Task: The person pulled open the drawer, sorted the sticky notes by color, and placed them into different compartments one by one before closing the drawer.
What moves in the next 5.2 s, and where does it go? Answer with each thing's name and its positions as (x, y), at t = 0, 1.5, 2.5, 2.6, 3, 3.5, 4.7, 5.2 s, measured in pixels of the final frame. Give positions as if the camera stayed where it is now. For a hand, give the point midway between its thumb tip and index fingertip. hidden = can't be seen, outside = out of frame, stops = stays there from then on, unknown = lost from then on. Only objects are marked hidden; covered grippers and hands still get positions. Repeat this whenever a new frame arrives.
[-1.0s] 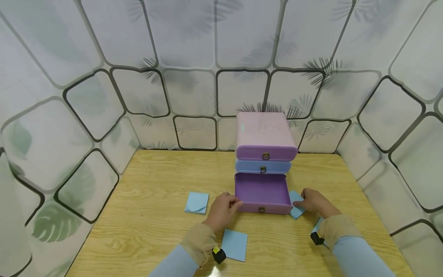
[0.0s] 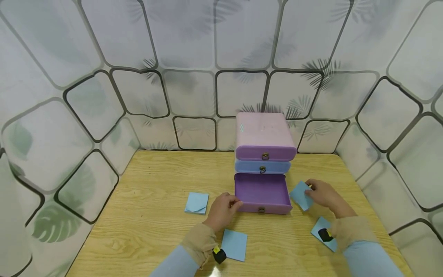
light blue sticky note pad: (302, 196) (283, 185) (265, 193) (264, 193) (262, 196) stops
right hand: (305, 188) (289, 178) (270, 186) (269, 186) (267, 189) (266, 192) stops

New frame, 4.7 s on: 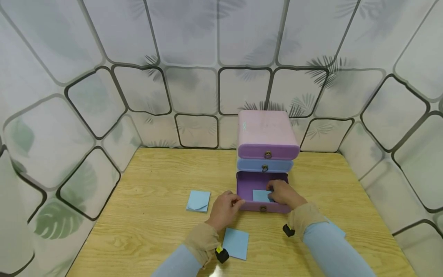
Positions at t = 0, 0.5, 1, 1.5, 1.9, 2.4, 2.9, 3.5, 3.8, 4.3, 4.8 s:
light blue sticky note pad: (341, 232) (341, 232) (341, 232) (341, 232) (341, 232) (341, 232) (341, 232) (331, 235) stops
right hand: (268, 193) (267, 191) (269, 187) (283, 187) (300, 193) (315, 205) (324, 215) (324, 224) stops

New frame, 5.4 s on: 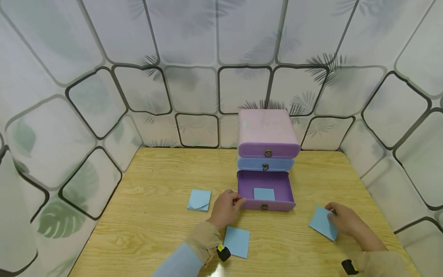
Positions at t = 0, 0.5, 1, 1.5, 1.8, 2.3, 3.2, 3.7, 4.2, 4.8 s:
light blue sticky note pad: (325, 223) (316, 205) (299, 191) (284, 186) (276, 185) (268, 189) (264, 192) stops
right hand: (326, 211) (319, 192) (302, 177) (285, 174) (276, 174) (266, 179) (263, 185) stops

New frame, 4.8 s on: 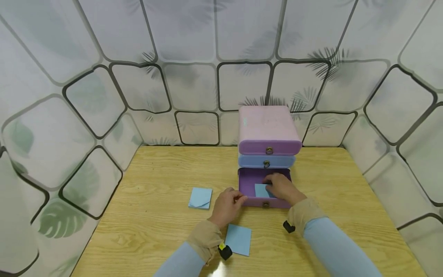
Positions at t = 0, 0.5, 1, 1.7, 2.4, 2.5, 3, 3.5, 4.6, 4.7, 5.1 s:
light blue sticky note pad: (238, 240) (238, 240) (238, 240) (238, 240) (238, 240) (238, 240) (238, 241) (237, 241) (233, 227) (232, 222) (233, 202)
left hand: (246, 198) (243, 198) (237, 199) (235, 215) (235, 229) (234, 231) (233, 235) (232, 233) (229, 218) (228, 215) (227, 195)
right hand: (264, 184) (267, 182) (270, 187) (284, 197) (288, 202) stops

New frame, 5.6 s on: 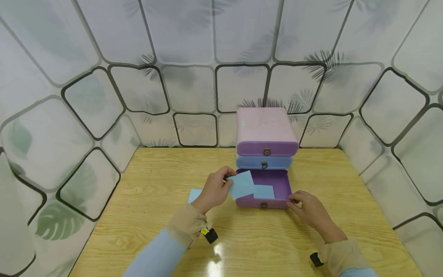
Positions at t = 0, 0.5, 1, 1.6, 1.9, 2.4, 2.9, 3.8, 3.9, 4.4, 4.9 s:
light blue sticky note pad: (242, 185) (253, 180) (259, 181) (263, 186) (265, 187) (264, 189) stops
left hand: (234, 177) (247, 172) (254, 173) (258, 177) (260, 177) (260, 179) (260, 182) (258, 182) (259, 181) (250, 181) (225, 178)

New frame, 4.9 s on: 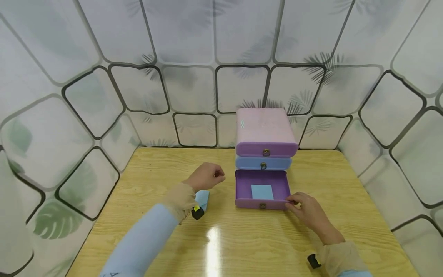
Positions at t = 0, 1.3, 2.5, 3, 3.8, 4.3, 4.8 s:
light blue sticky note pad with curled corner: (201, 199) (197, 200) (196, 200) (197, 199) (210, 188) (223, 182) (240, 181)
left hand: (225, 178) (196, 197) (194, 197) (194, 193) (204, 180) (216, 174) (234, 173)

